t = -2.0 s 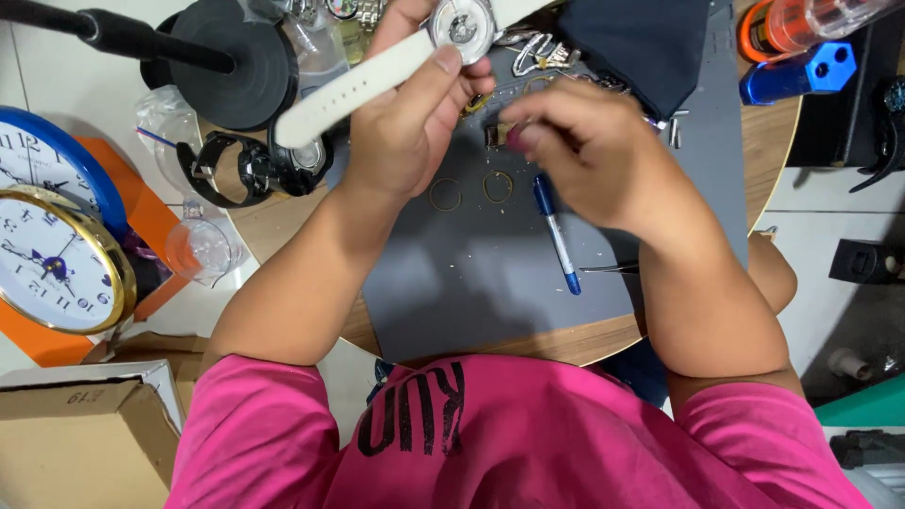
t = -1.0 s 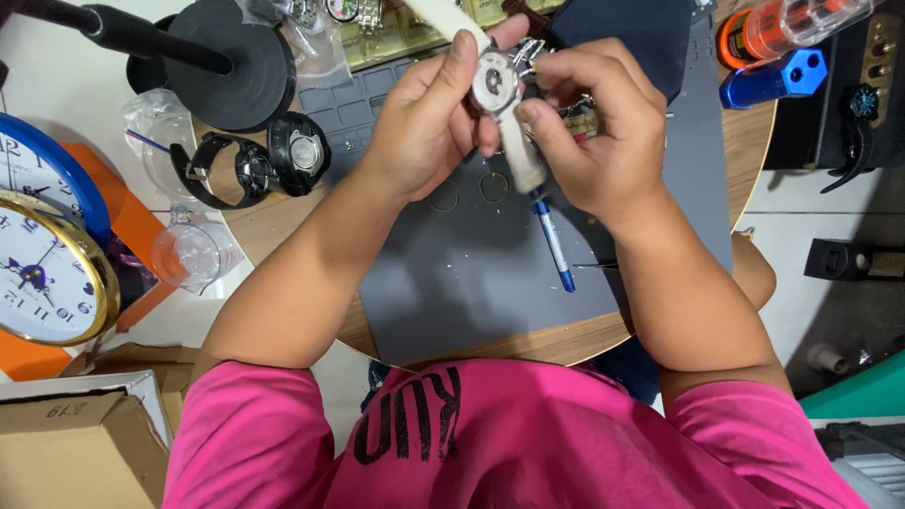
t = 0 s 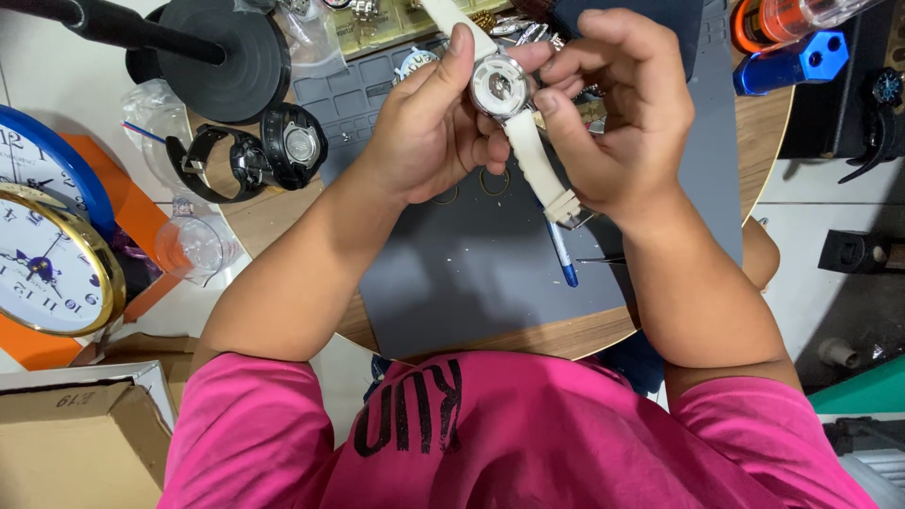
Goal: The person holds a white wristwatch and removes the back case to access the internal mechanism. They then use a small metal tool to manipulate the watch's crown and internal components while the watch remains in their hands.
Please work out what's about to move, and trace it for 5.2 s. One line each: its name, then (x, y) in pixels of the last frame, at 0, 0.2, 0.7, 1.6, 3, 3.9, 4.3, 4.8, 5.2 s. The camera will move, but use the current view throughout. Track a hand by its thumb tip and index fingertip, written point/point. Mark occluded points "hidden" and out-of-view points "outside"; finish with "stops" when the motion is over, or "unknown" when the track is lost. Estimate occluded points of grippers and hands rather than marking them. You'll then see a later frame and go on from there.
white-strap wristwatch: (501, 86) (503, 89) (503, 93) (523, 87) (528, 34) stops
metal tweezers: (601, 260) (601, 260) (601, 260) (601, 260) (601, 260) (627, 259) (727, 222) (682, 232) (677, 225)
small metal bit: hidden hidden hidden hidden (669, 243) (669, 243) (669, 243) (670, 223) (694, 177)
white plastic movement spacer ring: (501, 86) (503, 89) (503, 93) hidden hidden (528, 34) stops
left hand: (461, 37)/(547, 57) (467, 40)/(544, 62) (468, 43)/(545, 63) (513, 92)/(537, 29) (521, 40)/outside (514, 41)/outside (512, 46)/outside stops
right hand: (543, 89)/(592, 26) (544, 89)/(591, 31) (544, 92)/(586, 39) (521, 103)/(553, 58) (788, 14)/(803, 22) (637, 263)/(638, 250) (748, 252)/(736, 229) (689, 240)/(686, 228) (719, 190)/(711, 176)

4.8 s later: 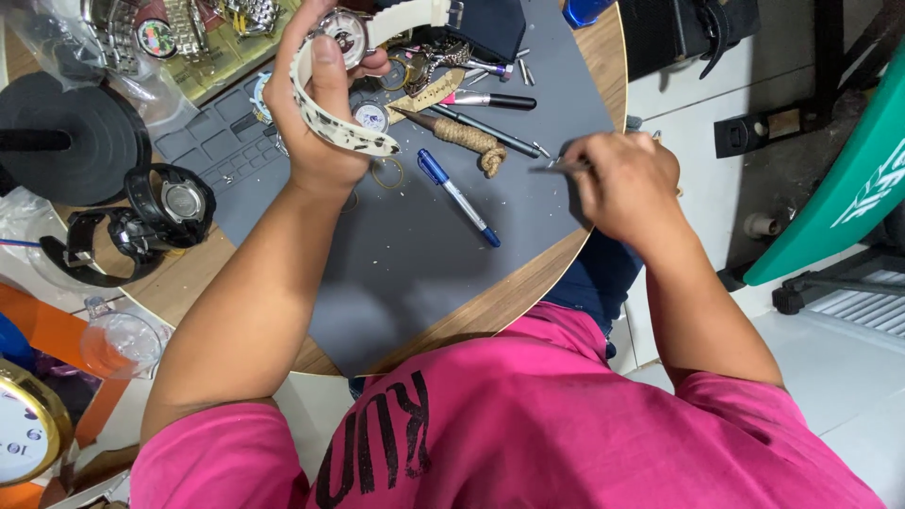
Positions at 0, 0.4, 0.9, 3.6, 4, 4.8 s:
white-strap wristwatch: (339, 38) (342, 37) (345, 36) (300, 44) (312, 38) (320, 39)
metal tweezers: (568, 167) (562, 162) (554, 156) hidden (543, 145) (632, 117)
dark gray pen-shaped tool: (488, 130) (488, 130) (488, 130) (488, 130) (497, 128) (579, 87)
small metal bit: (554, 163) (554, 116) (556, 98) stops
white plastic movement spacer ring: (339, 38) (342, 37) (345, 36) (300, 44) (312, 38) (320, 39)
left hand: (325, 44)/outside (326, 43)/outside (330, 44)/(334, 3) (270, 48)/(275, 8) (284, 42)/(292, 4) (294, 42)/(299, 7)
right hand: (576, 172)/(571, 163) (580, 120)/(570, 110) (556, 151)/(554, 145) (505, 91)/(523, 83) (552, 154)/(550, 137) (625, 128)/(628, 126)

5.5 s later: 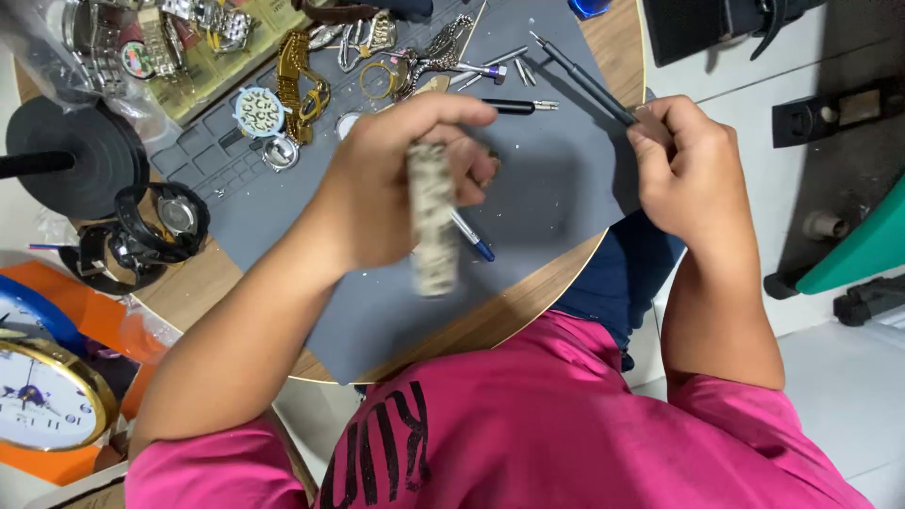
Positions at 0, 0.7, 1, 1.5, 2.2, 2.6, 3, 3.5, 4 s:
white-strap wristwatch: (431, 177) (498, 119) (478, 107) (364, 133) (327, 139) (337, 141) (337, 130) (335, 137) (334, 137)
metal tweezers: (648, 124) (658, 124) (625, 142) (613, 131) (387, 145) (398, 150) (395, 142) (389, 151) (398, 152)
dark gray pen-shaped tool: (584, 79) (606, 77) (596, 84) (565, 104) stops
white plastic movement spacer ring: hidden hidden hidden (364, 133) (327, 139) (337, 141) (337, 130) (335, 137) (334, 137)
left hand: (462, 160)/(484, 129) (506, 93)/(514, 105) (517, 59)/(512, 34) (314, 62)/(397, 79) (256, 89)/(339, 69) (266, 94)/(351, 76) (266, 83)/(350, 69) (267, 89)/(352, 82) (266, 89)/(355, 78)
right hand: (641, 136)/(640, 131) (656, 130)/(647, 134) (631, 136)/(640, 148) (597, 126)/(569, 97) (370, 149)/(378, 132) (370, 154)/(380, 137) (378, 149)/(385, 136) (372, 155)/(377, 147) (375, 153)/(380, 144)

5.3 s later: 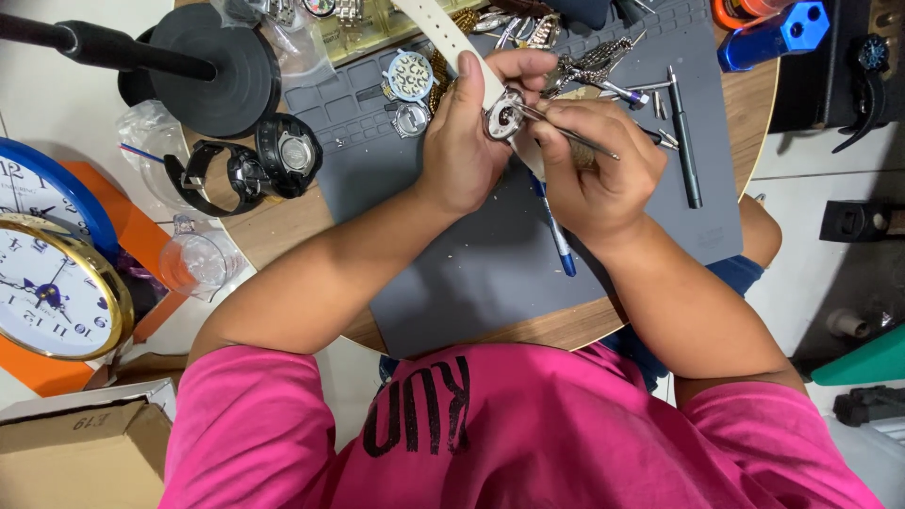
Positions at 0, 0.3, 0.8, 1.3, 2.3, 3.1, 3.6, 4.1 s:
white-strap wristwatch: (505, 116) (507, 118) (500, 105) (504, 107) (493, 105) (483, 107) stops
metal tweezers: (568, 133) (576, 134) (579, 140) (577, 130) (584, 114) hidden hidden hidden
white plastic movement spacer ring: (505, 116) (507, 118) (500, 106) (503, 111) (499, 133) (488, 138) stops
left hand: (461, 59)/(545, 61) (464, 60)/(543, 66) (455, 49)/(531, 50) (462, 53)/(535, 59) (445, 48)/(526, 52) (451, 42)/(526, 55) (441, 32)/(528, 50) (440, 26)/(526, 45)
right hand: (546, 125)/(554, 116) (552, 127)/(561, 118) (554, 127)/(564, 123) (550, 120)/(561, 114) (556, 110)/(567, 95) (762, 337)/(791, 268) unknown

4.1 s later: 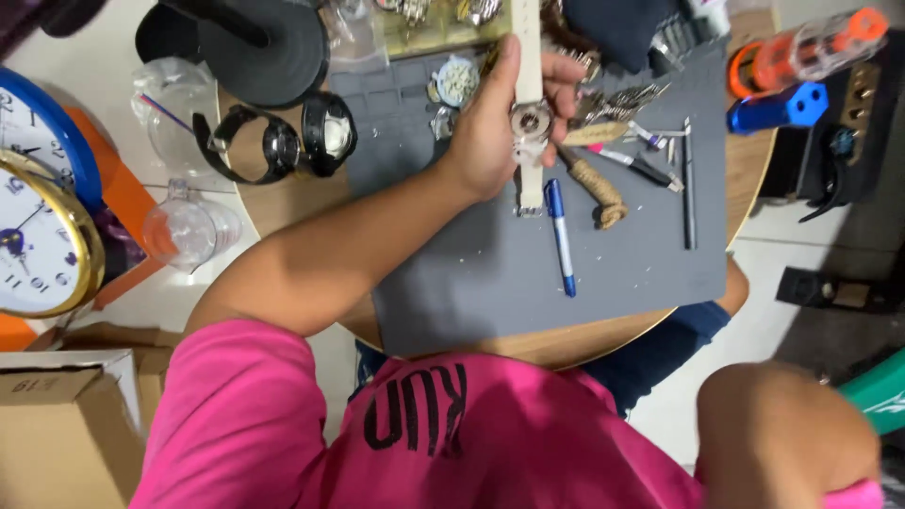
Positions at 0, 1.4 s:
left hand: (511, 46)/(580, 78) (537, 60)/(577, 97)
right hand: (727, 493)/(741, 495) (528, 164)/(551, 174)

